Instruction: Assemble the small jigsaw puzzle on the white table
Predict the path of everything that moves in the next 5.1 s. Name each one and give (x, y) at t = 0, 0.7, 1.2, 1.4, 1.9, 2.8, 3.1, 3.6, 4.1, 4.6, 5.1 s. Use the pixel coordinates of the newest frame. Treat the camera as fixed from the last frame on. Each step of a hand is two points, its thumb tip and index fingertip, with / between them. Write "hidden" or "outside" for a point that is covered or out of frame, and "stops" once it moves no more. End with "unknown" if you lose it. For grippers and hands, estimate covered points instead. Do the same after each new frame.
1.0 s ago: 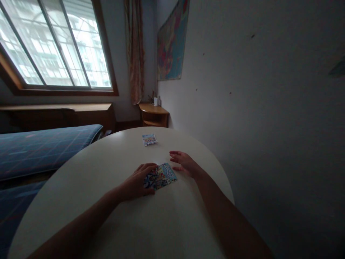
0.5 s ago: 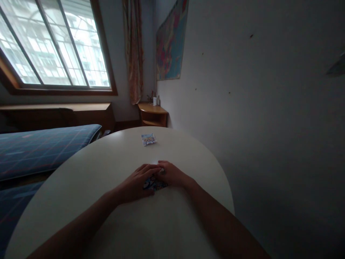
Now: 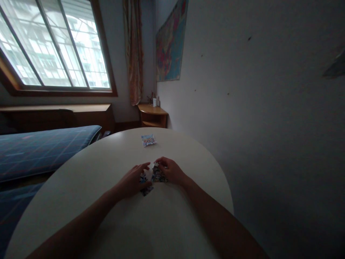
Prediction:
small colorful jigsaw puzzle pieces: (153, 178) (150, 176) (148, 177) (150, 179) (150, 179) (152, 180) (151, 180) (145, 181) (145, 180) (147, 176) (149, 178)
left hand: (149, 182)/(150, 165) (152, 165)/(150, 170) (148, 163)/(148, 158) (153, 169)/(152, 161) (154, 170)/(152, 163) (153, 168)/(149, 167) (152, 169)/(149, 168) (140, 166)/(139, 166) (146, 173)/(144, 169) (148, 176)/(148, 165) (147, 166)/(147, 166)
right hand: (158, 165)/(155, 163) (153, 165)/(155, 156) (150, 174)/(151, 164) (153, 165)/(153, 163) (149, 170)/(151, 161) (152, 164)/(156, 166) (155, 164)/(155, 166) (139, 203)/(136, 177) (139, 193)/(140, 173) (142, 182)/(142, 167) (149, 170)/(147, 167)

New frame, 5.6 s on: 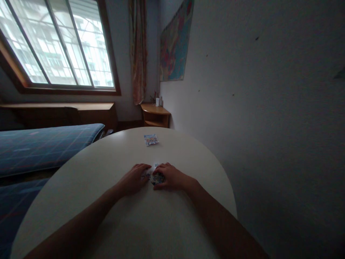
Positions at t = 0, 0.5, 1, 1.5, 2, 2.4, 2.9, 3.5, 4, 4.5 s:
small colorful jigsaw puzzle pieces: (155, 176) (155, 176) (159, 176) (160, 176) (164, 175) (163, 176) stops
left hand: (147, 177)/(152, 169) (154, 181)/(156, 167) (153, 181)/(157, 172) (154, 179)/(156, 174) (159, 184)/(164, 181) (159, 183)/(161, 182) (154, 174)/(156, 173) (155, 167)/(154, 165) (156, 170)/(153, 170) (150, 179)/(151, 168)
right hand: (155, 191)/(153, 175) (159, 187)/(152, 173) (160, 188)/(160, 170) (167, 175)/(160, 169) (167, 180)/(167, 172) (167, 181)/(162, 173) (157, 178)/(157, 168) (157, 170)/(157, 163) (158, 169)/(157, 165) (172, 188)/(170, 171)

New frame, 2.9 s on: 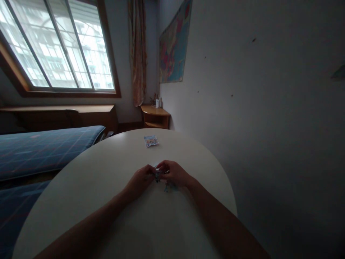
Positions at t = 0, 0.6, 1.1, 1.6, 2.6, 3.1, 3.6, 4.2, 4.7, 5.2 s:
small colorful jigsaw puzzle pieces: (160, 176) (159, 177) (160, 177) (161, 177) (159, 180) (156, 180) (152, 178) (157, 177) (155, 176) (153, 178)
left hand: (154, 175)/(156, 174) (155, 168)/(154, 167) (156, 171)/(153, 171) (150, 180)/(152, 169) (156, 174)/(157, 174) (149, 188)/(153, 171) (150, 173)/(151, 171) (146, 187)/(149, 174) (150, 182)/(151, 179) (151, 184)/(153, 178)
right hand: (157, 179)/(157, 169) (157, 171)/(157, 164) (158, 170)/(157, 166) (172, 189)/(170, 172) (157, 176)/(157, 172) (161, 198)/(155, 173) (159, 175)/(156, 173) (167, 188)/(164, 172) (164, 177)/(160, 174) (155, 187)/(153, 177)

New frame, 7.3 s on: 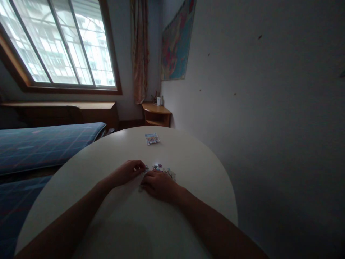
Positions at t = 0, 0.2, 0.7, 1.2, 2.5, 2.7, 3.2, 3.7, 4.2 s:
small colorful jigsaw puzzle pieces: (157, 174) (151, 177) (152, 176) (154, 172) (161, 177) (162, 176) (161, 177) (162, 176) (157, 176)
left hand: (144, 170)/(145, 171) (146, 171)/(146, 173) (147, 173)/(146, 174) (153, 171)/(154, 164) (158, 185)/(162, 169) (156, 176)/(159, 176) (153, 170)/(156, 168) (157, 180)/(159, 179) (149, 171)/(150, 167)
right hand: (143, 187)/(140, 186) (150, 179)/(149, 178) (148, 186)/(147, 180) (150, 172)/(152, 165) (164, 170)/(161, 168) (169, 164)/(166, 163) (168, 177)/(165, 174) (167, 169)/(161, 167) (167, 183)/(164, 174)

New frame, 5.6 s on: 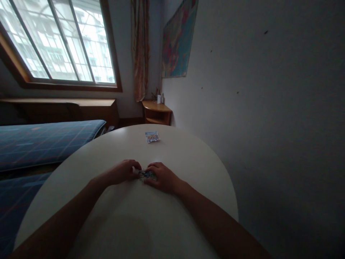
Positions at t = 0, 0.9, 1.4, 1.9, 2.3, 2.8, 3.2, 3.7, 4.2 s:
small colorful jigsaw puzzle pieces: (147, 174) (157, 171) (152, 170) (154, 169) (153, 165) (123, 161) (120, 154) (122, 153) (118, 155)
left hand: (138, 175)/(140, 173) (155, 168)/(157, 166) (149, 161)/(151, 156) (172, 168)/(171, 162) (152, 164)/(153, 159) (119, 140)/(128, 143) (116, 145)/(121, 143) (131, 153)/(127, 146) (156, 169)/(156, 160)
right hand: (144, 183)/(144, 172) (158, 180)/(159, 163) (150, 170)/(152, 155) (170, 154)/(169, 151) (147, 184)/(154, 161) (113, 174)/(128, 151) (116, 151)/(120, 146) (167, 152)/(166, 152) (161, 163)/(163, 154)

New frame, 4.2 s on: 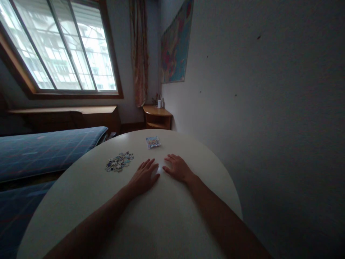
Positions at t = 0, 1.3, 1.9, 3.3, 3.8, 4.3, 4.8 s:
small colorful jigsaw puzzle pieces: (120, 162) (120, 162) (121, 159) (161, 172) (156, 174) (153, 175) (154, 176)
left hand: (158, 175)/(158, 165) (157, 176)/(158, 164) (136, 159)/(124, 153) (161, 168)/(164, 160) (149, 182)/(149, 176) (148, 170)/(149, 171) (152, 168)/(153, 169)

